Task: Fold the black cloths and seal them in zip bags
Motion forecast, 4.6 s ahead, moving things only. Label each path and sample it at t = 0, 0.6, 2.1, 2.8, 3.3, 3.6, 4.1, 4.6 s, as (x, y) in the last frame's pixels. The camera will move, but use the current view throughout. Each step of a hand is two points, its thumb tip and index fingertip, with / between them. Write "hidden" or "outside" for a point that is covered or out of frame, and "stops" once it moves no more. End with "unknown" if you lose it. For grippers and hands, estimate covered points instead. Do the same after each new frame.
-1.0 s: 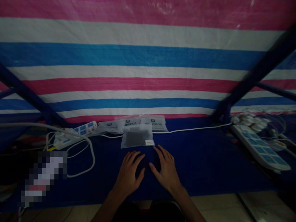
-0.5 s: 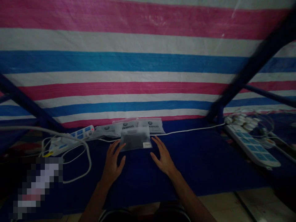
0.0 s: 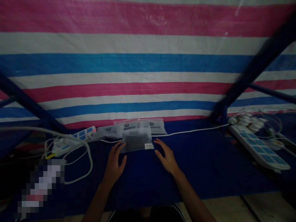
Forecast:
translucent zip bag with white label: (137, 140) (137, 140) (137, 140) (137, 140) (137, 140) (137, 140) (140, 146) (139, 153)
folded black cloth: (136, 142) (136, 142) (136, 142) (136, 142) (136, 142) (136, 142) (140, 147) (139, 154)
left hand: (125, 155)/(126, 144) (125, 154)/(126, 145) (112, 108)/(111, 116) (122, 112)/(118, 119) unknown
right hand: (155, 150)/(154, 141) (154, 151)/(153, 142) (179, 134)/(170, 138) (161, 109)/(159, 110) (163, 110)/(167, 118) (157, 132)/(159, 135) (157, 141)/(154, 132) (155, 144)/(150, 153)

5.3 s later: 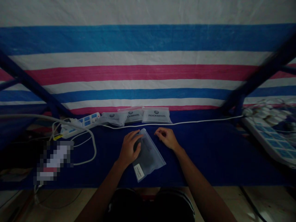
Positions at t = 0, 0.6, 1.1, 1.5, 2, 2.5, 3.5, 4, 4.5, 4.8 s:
translucent zip bag with white label: (147, 155) (150, 166) (149, 160) (149, 162) (150, 166) (149, 161) (147, 155) (146, 151) (146, 149) (145, 146)
folded black cloth: (144, 155) (147, 164) (146, 159) (146, 161) (147, 164) (146, 160) (145, 154) (144, 151) (143, 149) (144, 146)
left hand: (139, 143)/(144, 136) (147, 137)/(147, 137) (146, 133)/(143, 136) (145, 134)/(141, 137) (146, 135)/(143, 139) (144, 133)/(142, 137) (140, 128)/(137, 133) (138, 126)/(134, 130) (137, 125)/(133, 129) (134, 124)/(132, 127)
right hand: (155, 132)/(155, 136) (154, 132)/(153, 133) (150, 128)/(151, 133) (147, 132)/(149, 134) (145, 137)/(148, 139) (144, 137)/(150, 139) (148, 140)/(153, 140) (151, 139)/(155, 141) (155, 141)/(159, 142) (159, 141)/(163, 141)

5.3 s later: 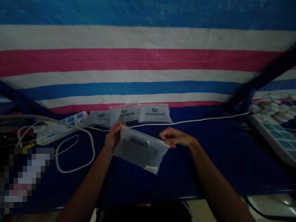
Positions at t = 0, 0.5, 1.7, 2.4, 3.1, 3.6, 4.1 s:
translucent zip bag with white label: (141, 149) (140, 147) (149, 149) (151, 153) stops
folded black cloth: (139, 151) (138, 150) (146, 150) (148, 153) (146, 153) stops
left hand: (123, 125)/(120, 131) (121, 125)/(118, 130) (132, 126)/(134, 124) (133, 130)/(136, 132) (79, 177)/(82, 174) (63, 181)/(60, 177) (125, 160)/(128, 155)
right hand: (165, 144)/(169, 143) (165, 141)/(168, 140) (152, 139)/(156, 139) (155, 142)/(158, 143) (151, 139)/(154, 143) (151, 138)/(154, 142) (152, 142)/(153, 143)

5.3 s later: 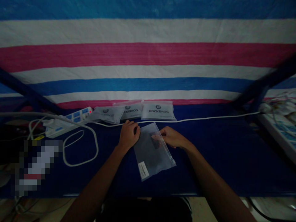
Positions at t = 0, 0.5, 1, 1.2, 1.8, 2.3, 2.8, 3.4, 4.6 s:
translucent zip bag with white label: (154, 152) (152, 151) (153, 152) (153, 151) (152, 148) (153, 160) (158, 163) stops
folded black cloth: (150, 151) (148, 150) (150, 151) (152, 148) (161, 133) (170, 124) (158, 140) (149, 133) (111, 155)
left hand: (139, 126)/(138, 132) (138, 127)/(137, 133) (140, 127)/(137, 133) (140, 126)/(136, 133) (140, 127)/(136, 134) (147, 134)/(146, 131) (142, 128)/(146, 126) (146, 131)/(144, 125) (109, 147)/(111, 140)
right hand: (151, 138)/(158, 145) (147, 142)/(156, 148) (147, 146)/(155, 147) (150, 142)/(157, 146) (164, 128)/(172, 131) (174, 120)/(178, 123) (156, 136)/(163, 137) (153, 131)/(155, 130) (153, 137)/(151, 137)

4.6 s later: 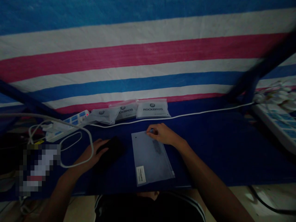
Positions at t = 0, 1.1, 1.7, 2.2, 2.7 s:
left hand: (107, 147)/(109, 141) (115, 153)/(117, 141) (52, 178)/(59, 172) (45, 157)/(45, 151) (37, 167)/(40, 162)

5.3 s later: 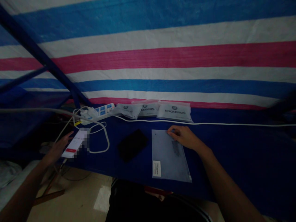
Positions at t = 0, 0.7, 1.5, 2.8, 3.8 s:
translucent zip bag with white label: (170, 155) (170, 155) (172, 157) (173, 158) (179, 146)
left hand: (68, 135)/(73, 132) (142, 186)/(154, 180) (171, 180)/(176, 174) (149, 161)/(152, 161) (163, 166)/(169, 165)
right hand: (168, 133)/(168, 135) (170, 132)/(170, 134) (176, 125)/(175, 128) (179, 122)/(177, 125) (189, 122)/(186, 120)

